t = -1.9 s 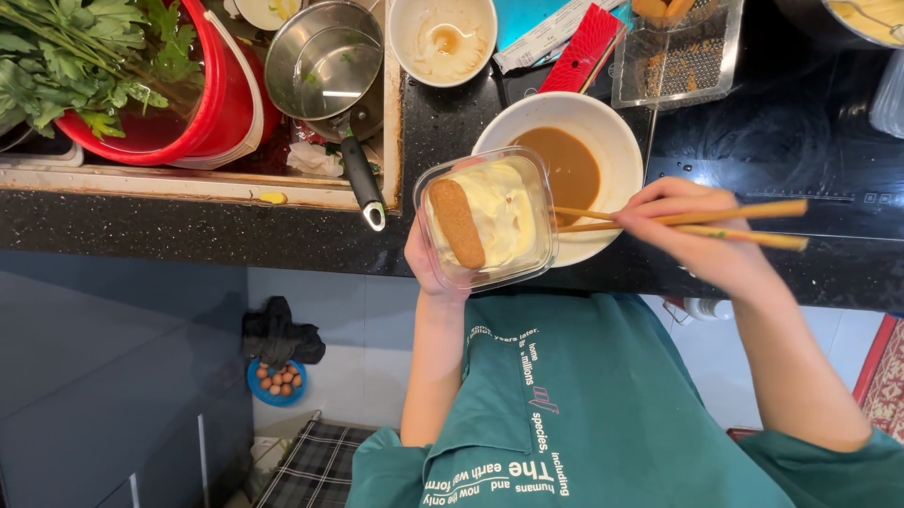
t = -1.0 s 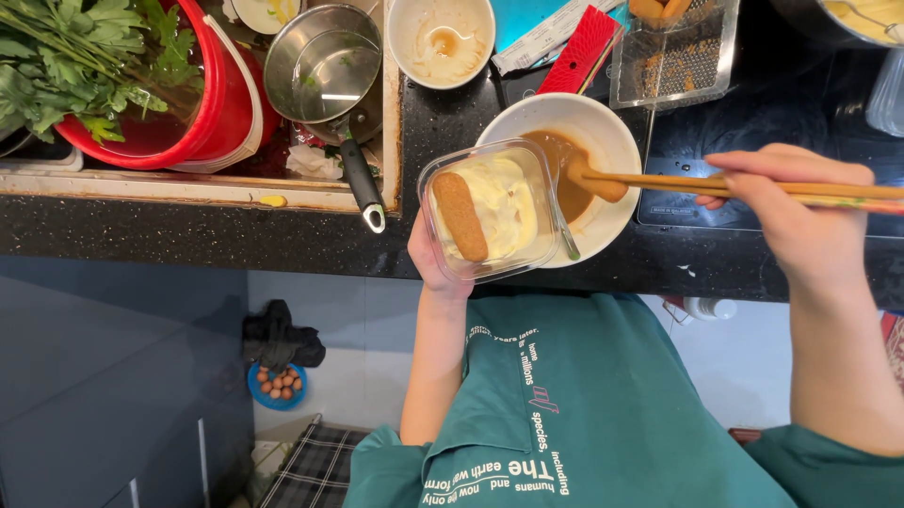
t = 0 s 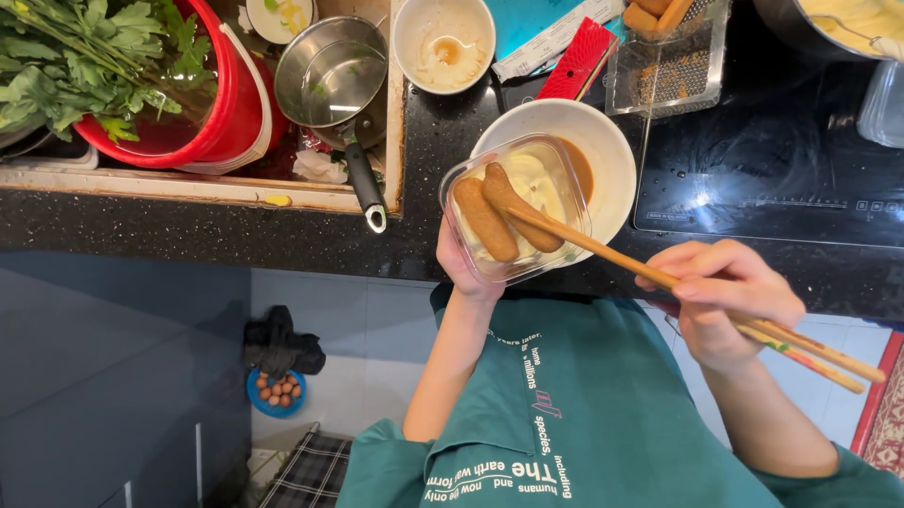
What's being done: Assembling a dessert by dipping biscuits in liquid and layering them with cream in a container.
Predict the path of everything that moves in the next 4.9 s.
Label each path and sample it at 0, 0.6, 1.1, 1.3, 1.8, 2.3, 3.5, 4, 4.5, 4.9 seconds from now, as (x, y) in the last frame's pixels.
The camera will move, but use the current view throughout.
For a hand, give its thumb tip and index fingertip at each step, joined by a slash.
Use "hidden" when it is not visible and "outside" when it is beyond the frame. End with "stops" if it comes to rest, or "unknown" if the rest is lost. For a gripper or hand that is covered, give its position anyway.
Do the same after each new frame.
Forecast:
clear square plastic container: (516, 210) (521, 217) (514, 209) (508, 203) (513, 198) (511, 188) (501, 216) (503, 219) (499, 220) (491, 217)
pair of wooden chopsticks: (681, 289) (706, 292) (748, 236) (802, 124) (739, 81) (744, 78) (762, 45) (741, 63) (737, 38) (773, 56)
ladyfinger biscuit: (520, 209) (517, 210) (512, 204) (508, 201) (513, 194) (511, 185) (502, 212) (503, 215) (501, 216) (493, 214)
left hand: (469, 206)/(480, 165) (452, 201)/(493, 164) (511, 236)/(469, 188) (514, 238)/(472, 177) (461, 192)/(490, 148) (466, 180)/(491, 138) (450, 210)/(479, 165) (445, 209)/(482, 165) (445, 210)/(481, 167) (442, 212)/(472, 165)
right hand: (696, 310)/(678, 292) (701, 284)/(700, 281) (830, 253)/(834, 228) (829, 101)/(805, 99) (713, 39)/(712, 43) (706, 40)/(714, 55) (707, 11)/(714, 18) (702, 16)/outside (675, 13)/(682, 8) outside

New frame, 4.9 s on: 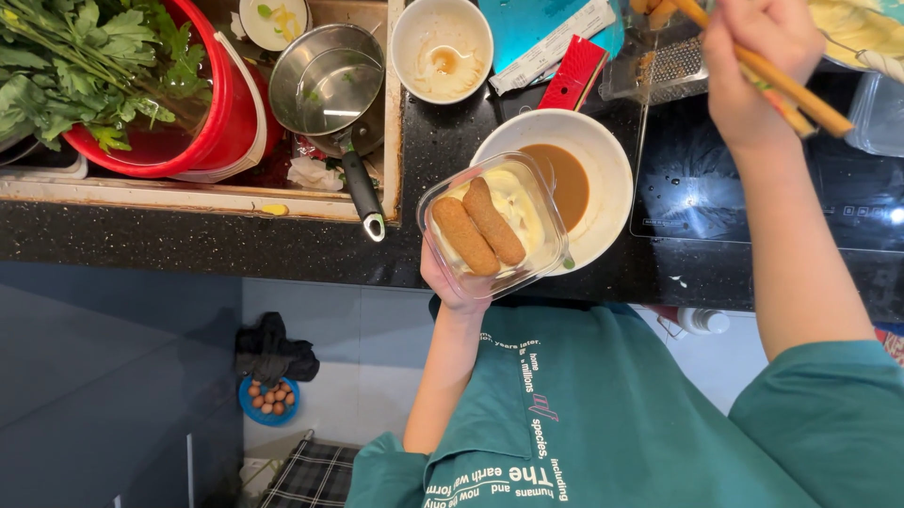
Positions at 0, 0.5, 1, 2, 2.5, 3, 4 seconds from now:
clear square plastic container: (492, 226) (497, 224) (492, 225) (474, 226) (476, 223) (475, 222) (518, 231)
pair of wooden chopsticks: (763, 71) (748, 45) (765, 81) (709, 223) (732, 236) (730, 234) (719, 288)
ladyfinger biscuit: (493, 223) (498, 220) (493, 221) (478, 221) (478, 220) (477, 219) (512, 226)
ladyfinger biscuit: hidden hidden hidden (572, 175) (575, 172) (570, 180) (539, 217)
left hand: (443, 221)/(472, 175) (452, 219)/(477, 175) (446, 230)/(461, 193) (454, 231)/(443, 187) (447, 234)/(439, 216) (440, 235)/(435, 213) (447, 218)/(483, 183)
right hand: (714, 13)/outside (693, 10)/(693, 4) (712, 30)/(704, 15) (667, 202)/(657, 186) (689, 209)/(679, 194) (697, 209)/(687, 193) (706, 273)/(714, 242)

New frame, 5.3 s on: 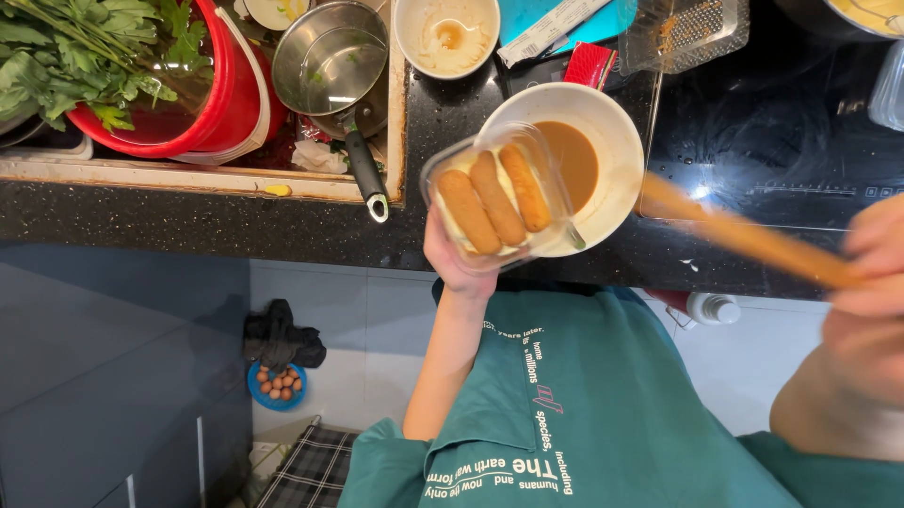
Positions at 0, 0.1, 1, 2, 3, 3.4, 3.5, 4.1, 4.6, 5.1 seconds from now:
clear square plastic container: (497, 198) (473, 191) (494, 170) (702, 145) (722, 175) (707, 141) (717, 145) (721, 155) (734, 165) (764, 172)
pair of wooden chopsticks: (763, 243) (818, 192) (561, 150) (598, 150) stops
ladyfinger biscuit: (497, 199) (475, 196) (496, 178) (701, 143) (720, 168) (703, 144) (715, 152) (723, 121) (733, 126) hidden
ladyfinger biscuit: (524, 188) (503, 185) (532, 173) (737, 136) (753, 160) (735, 136) (753, 157) (759, 149) (770, 157) (798, 168)
left hand: (443, 205)/(462, 179) (431, 199)/(454, 165) (428, 168)/(492, 146) (651, 117)/(698, 93) (658, 142)/(715, 119) (644, 128)/(676, 113) (654, 128)/(690, 110) (664, 146)/(668, 124) (680, 148)/(691, 123) (691, 138)/(745, 118)
right hand: (866, 316)/(812, 294) (865, 205)/(853, 236) (543, 156)/(535, 116) (888, 48)/outside outside outside outside outside outside outside

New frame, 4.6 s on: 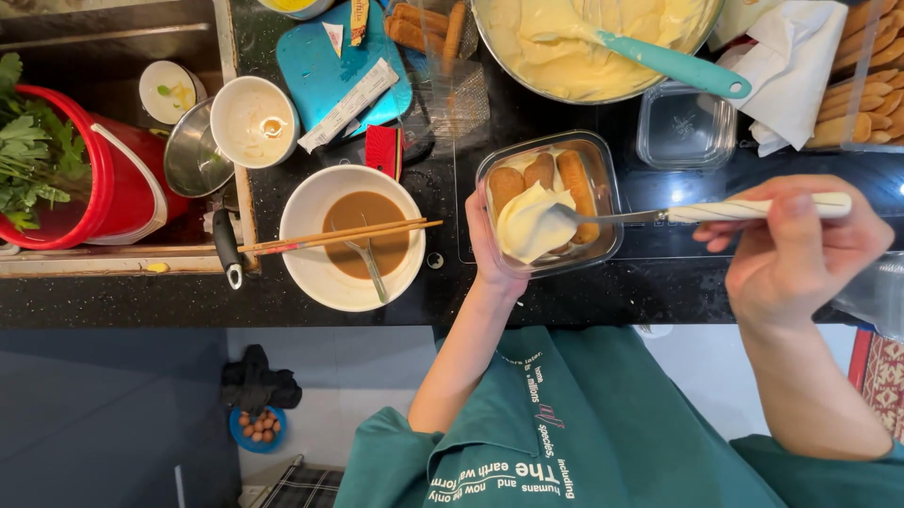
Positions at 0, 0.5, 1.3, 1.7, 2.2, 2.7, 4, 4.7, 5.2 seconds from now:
clear square plastic container: (549, 205) (559, 212) (561, 210) (550, 192) (566, 194) (550, 196) (568, 213) (575, 226) (578, 248)
ladyfinger biscuit: (578, 195) (586, 207) (586, 230) (572, 184) (585, 186) (571, 187) (592, 192) (606, 239) (604, 250)
metal spoon with white handle: (670, 214) (666, 196) (718, 163) (657, 74) (599, 60) (651, 34) (711, 238) (710, 218) (696, 244)
left hand: (495, 197)/(508, 172) (491, 191)/(532, 167) (492, 185)/(533, 170) (493, 174)/(527, 141) (508, 164)/(536, 122) (486, 191)/(523, 171) (498, 210)/(532, 188) (496, 224)/(527, 209) (498, 239)/(540, 178)
right hand: (794, 197)/(770, 200) (798, 186)/(772, 188) (871, 128)/(821, 144) (709, 93)/(705, 86) (652, 60)/(644, 63) (752, 30)/(719, 40) (878, 235)/(820, 240) (877, 229)/(829, 223) (855, 222)/(817, 224)

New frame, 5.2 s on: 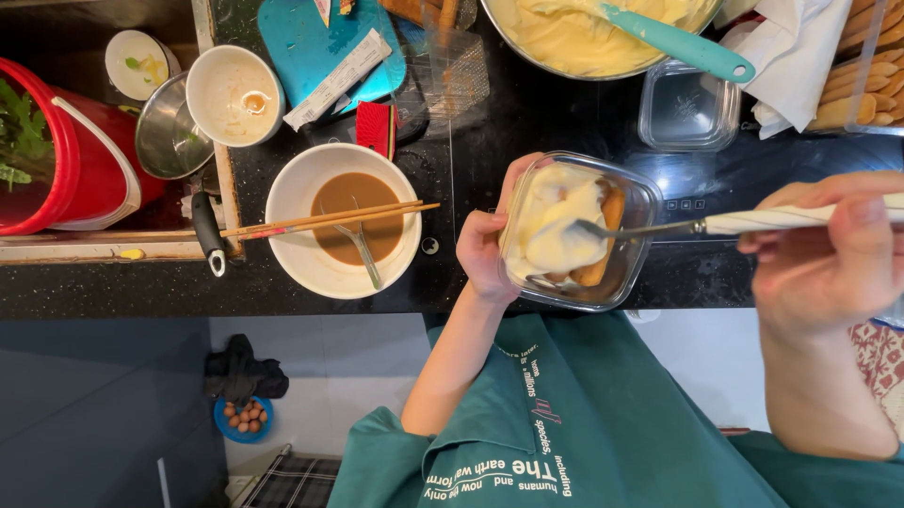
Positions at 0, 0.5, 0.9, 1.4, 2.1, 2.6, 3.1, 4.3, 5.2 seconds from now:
metal spoon with white handle: (706, 224) (741, 296) (753, 322) (759, 227) (710, 230) (747, 227) (743, 225) (723, 212) (681, 172)
left hand: (499, 223)/(541, 158) (499, 188)/(556, 164) (504, 182)/(564, 162) (503, 176)/(567, 160) (514, 175)/(577, 163) (511, 173)/(575, 160) (502, 174)/(570, 161) (510, 184)/(548, 184) (515, 177)/(566, 175)
right hand: (869, 200)/(828, 204) (889, 365)/(859, 334) (898, 399)/(857, 356) (887, 275)/(873, 251) (874, 215)/(841, 207) outside/(861, 213) outside/(868, 209) (885, 156)/(843, 163) (824, 87)/(786, 103)

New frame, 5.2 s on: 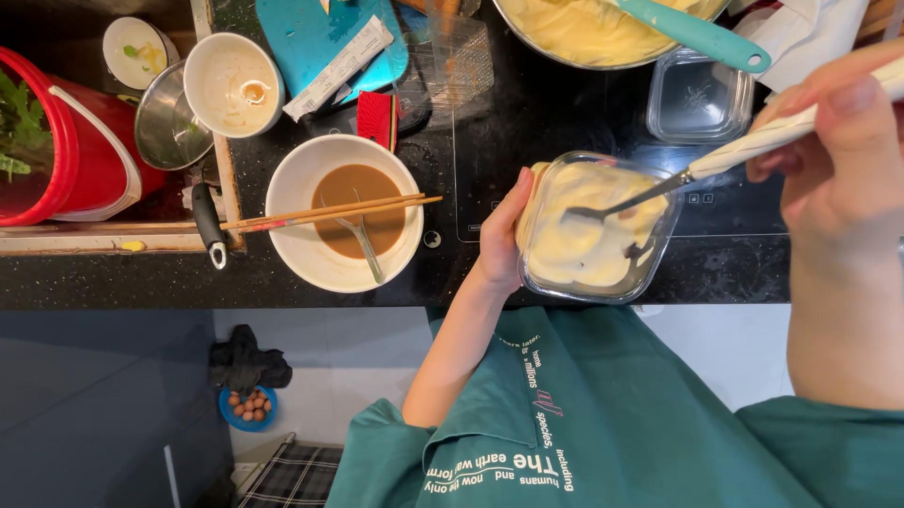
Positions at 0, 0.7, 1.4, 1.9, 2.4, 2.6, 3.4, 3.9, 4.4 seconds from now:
clear square plastic container: (597, 227) (578, 209) (537, 165) (496, 173) (489, 185) (523, 174) (565, 182) (650, 237) (642, 242)
metal spoon with white handle: (692, 172) (733, 170) (801, 83) (602, 57) (616, 37) stops
clear square plastic lid: (699, 97) (699, 97) (699, 97) (699, 97) (699, 97) (724, 93) (770, 134) (851, 306) (772, 310)
left hand: (520, 175)/(574, 173) (496, 174)/(546, 159) (469, 163)/(526, 144) (456, 188)/(487, 164) (456, 180)/(497, 160) (483, 166)/(528, 148) (503, 166)/(556, 148) (565, 198)/(619, 187) (566, 210)/(610, 196)
right hand: (846, 86)/(805, 102) (888, 133)/(843, 133) outside (626, 87)/(623, 74) (654, 157)/(685, 149) (689, 145)/(709, 118) (785, 173)/(783, 153) (698, 278)/(713, 160) (645, 272)/(641, 194)

